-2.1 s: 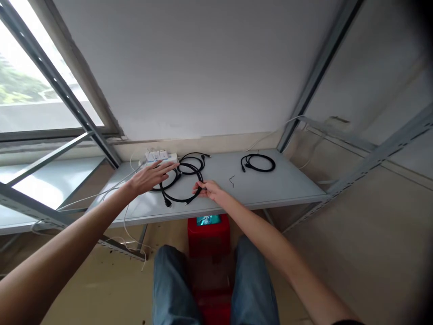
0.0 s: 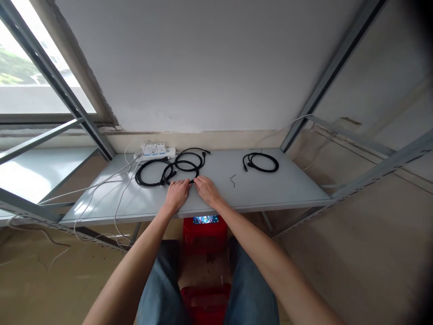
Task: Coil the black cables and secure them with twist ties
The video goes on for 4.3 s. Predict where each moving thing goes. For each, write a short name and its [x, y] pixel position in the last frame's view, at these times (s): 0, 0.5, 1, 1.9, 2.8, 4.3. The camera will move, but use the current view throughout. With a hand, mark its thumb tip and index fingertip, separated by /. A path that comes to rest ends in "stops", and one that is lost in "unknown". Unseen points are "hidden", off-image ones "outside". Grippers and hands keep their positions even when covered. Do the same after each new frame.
left hand: [189, 185]/[189, 187] [190, 185]/[189, 187] [189, 185]/[189, 186] [190, 185]/[192, 181] stops

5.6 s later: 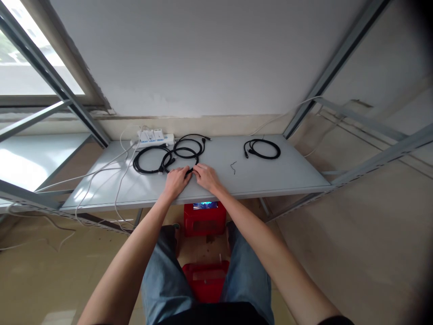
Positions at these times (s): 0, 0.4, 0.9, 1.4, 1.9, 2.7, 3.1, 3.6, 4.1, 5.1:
coiled black cable: [181, 161] [181, 159] [180, 161] [179, 162] [179, 160] [180, 160] [180, 161] [194, 137] [225, 145] [226, 144]
black twist tie: hidden hidden [197, 170] [196, 172] [196, 172] [240, 166] stops
left hand: [190, 173]/[188, 173] [187, 174]/[188, 173] [187, 174]/[185, 174] [187, 174]/[185, 174] [187, 173]/[184, 174] [191, 171]/[186, 175] [191, 173]/[188, 174] [211, 137]/[206, 139] [234, 154]/[233, 153] [148, 172]/[152, 165]
right hand: [194, 171]/[193, 174] [195, 168]/[194, 171] [196, 171]/[195, 173] [196, 175]/[196, 177] [196, 174]/[197, 177] [243, 168]/[241, 169] [252, 167]/[250, 162] stops

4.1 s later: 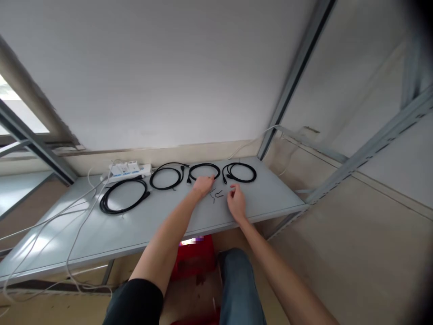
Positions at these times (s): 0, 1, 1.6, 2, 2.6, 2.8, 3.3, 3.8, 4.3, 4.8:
coiled black cable: [124, 195] [126, 194] [141, 195] [132, 186] [159, 185] [162, 186] stops
left hand: [213, 181]/[212, 179] [118, 211]/[124, 202] [147, 212]/[149, 205] [131, 198]/[134, 195] [164, 199]/[166, 199] [169, 201]/[171, 199] [174, 202]/[172, 203] stops
right hand: [231, 193]/[230, 187] [230, 194]/[229, 188] [200, 205]/[193, 198] [194, 207]/[186, 199] [174, 205]/[169, 195] [172, 201]/[168, 193] [175, 198]/[174, 198] stops

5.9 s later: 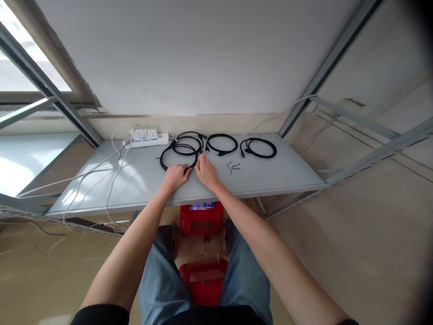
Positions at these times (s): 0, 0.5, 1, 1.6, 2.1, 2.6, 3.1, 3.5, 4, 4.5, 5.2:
right hand: [199, 162]/[196, 162] [197, 162]/[196, 163] [194, 165]/[193, 165] [198, 167]/[189, 164] [193, 166]/[191, 165] [190, 167]/[192, 168] [193, 168]/[193, 169] stops

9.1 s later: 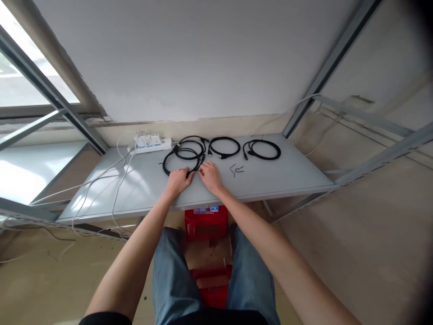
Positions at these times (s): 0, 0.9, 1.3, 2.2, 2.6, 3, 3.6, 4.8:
coiled black cable: [181, 162] [177, 163] [174, 164] stops
black twist tie: hidden hidden hidden hidden [192, 171] [193, 170] [193, 171] [241, 165]
right hand: [199, 171]/[198, 173] [197, 169]/[194, 171] [197, 168]/[195, 170] [195, 172]/[191, 174] [194, 170]/[192, 174] [196, 169]/[193, 172] [201, 171]/[194, 172] [243, 162]/[241, 166]

